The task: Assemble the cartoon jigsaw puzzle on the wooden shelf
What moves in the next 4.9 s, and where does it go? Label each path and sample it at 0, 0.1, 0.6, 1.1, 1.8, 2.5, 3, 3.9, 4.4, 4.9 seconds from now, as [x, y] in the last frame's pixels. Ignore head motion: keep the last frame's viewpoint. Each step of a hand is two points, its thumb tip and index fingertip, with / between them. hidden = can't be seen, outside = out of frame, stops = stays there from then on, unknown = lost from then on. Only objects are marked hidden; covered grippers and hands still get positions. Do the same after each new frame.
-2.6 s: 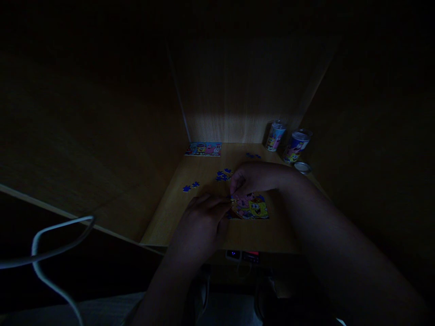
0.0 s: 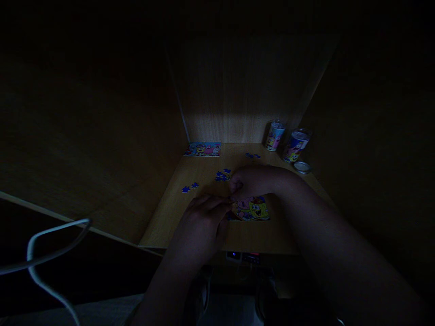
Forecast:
pink and blue jigsaw piece: hidden hidden hidden hidden hidden [237, 179] [237, 184] [235, 181] [238, 191] [239, 194]
left hand: [222, 216]/[235, 210] [222, 215]/[236, 209] [227, 220]/[242, 210] [228, 223]/[241, 214] [238, 230]/[249, 223] [228, 213]/[236, 207] [221, 206]/[226, 206] [230, 225]/[246, 216] stops
right hand: [233, 203]/[236, 202] [230, 198]/[235, 198] [233, 145]/[242, 160] [250, 155]/[256, 157] [252, 184]/[255, 176] [238, 184]/[234, 178] [237, 188]/[234, 184] [233, 185]/[236, 185] [239, 196]/[239, 195] [240, 197]/[241, 196]

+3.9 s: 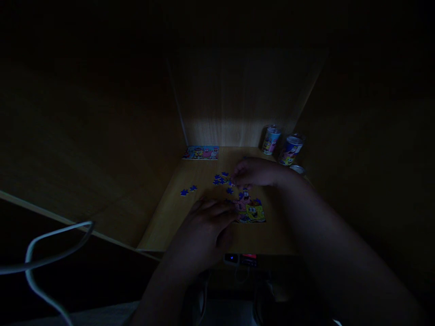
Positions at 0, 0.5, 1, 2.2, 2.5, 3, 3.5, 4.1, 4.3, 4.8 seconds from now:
pink and blue jigsaw piece: [233, 184] [236, 194] [237, 197] [238, 197] hidden hidden hidden hidden hidden hidden
left hand: [228, 228]/[244, 219] [228, 228]/[245, 219] [228, 228]/[245, 219] [225, 220]/[237, 207] [232, 224]/[240, 195] [234, 217]/[234, 199] [234, 225]/[242, 211] [232, 222]/[239, 206] [223, 211]/[230, 200] [173, 191]/[179, 182]
right hand: [231, 188]/[234, 188] [237, 199]/[237, 198] [238, 200]/[239, 199] [247, 129]/[250, 153] [283, 105]/[271, 135] [309, 188]/[304, 190] [265, 194]/[266, 179] [281, 192]/[288, 178] [280, 191]/[282, 179] [277, 194]/[278, 179]

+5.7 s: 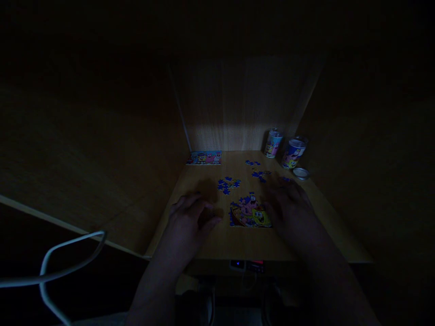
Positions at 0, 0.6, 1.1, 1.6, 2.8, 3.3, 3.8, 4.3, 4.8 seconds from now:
pink and white patterned jigsaw piece: [209, 208] [213, 213] [213, 214] [215, 215] [224, 212] [232, 214] [240, 213] [239, 214] hidden
left hand: [214, 214]/[212, 211] [213, 214]/[210, 214] [209, 217]/[215, 212] [199, 209]/[210, 202] [222, 209]/[226, 205] [227, 211]/[233, 210] [235, 213]/[244, 212] [235, 214]/[247, 213] [223, 221]/[244, 212]
right hand: [268, 202]/[265, 187] [265, 202]/[261, 192] [263, 202]/[261, 192] [264, 202]/[262, 193] [262, 202]/[260, 191] [263, 202]/[259, 193] [257, 211]/[251, 204] [256, 217]/[248, 206] [257, 216]/[247, 205]

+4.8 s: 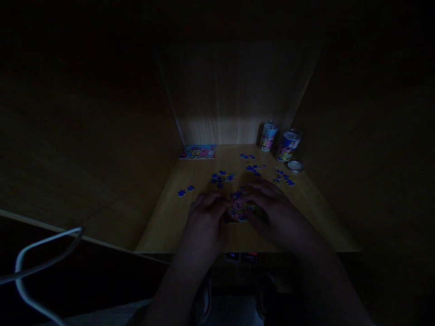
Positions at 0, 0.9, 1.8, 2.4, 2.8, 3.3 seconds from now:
left hand: [216, 215]/[236, 206] [226, 221]/[239, 221] [236, 226]/[250, 218] [233, 218]/[243, 212] stops
right hand: [249, 210]/[240, 199] [280, 191]/[270, 187] [257, 203]/[244, 190] [275, 194]/[276, 174] [259, 199]/[253, 176] [259, 199]/[255, 178]

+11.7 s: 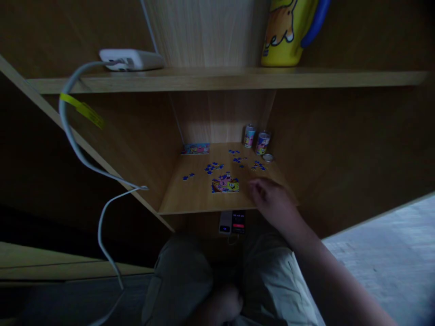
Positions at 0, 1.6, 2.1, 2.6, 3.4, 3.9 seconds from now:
right hand: [252, 186]/[246, 186] [253, 175]/[250, 176] [253, 175]/[249, 176] [251, 175]/[248, 176] [250, 174]/[247, 175] [243, 157]/[240, 157]

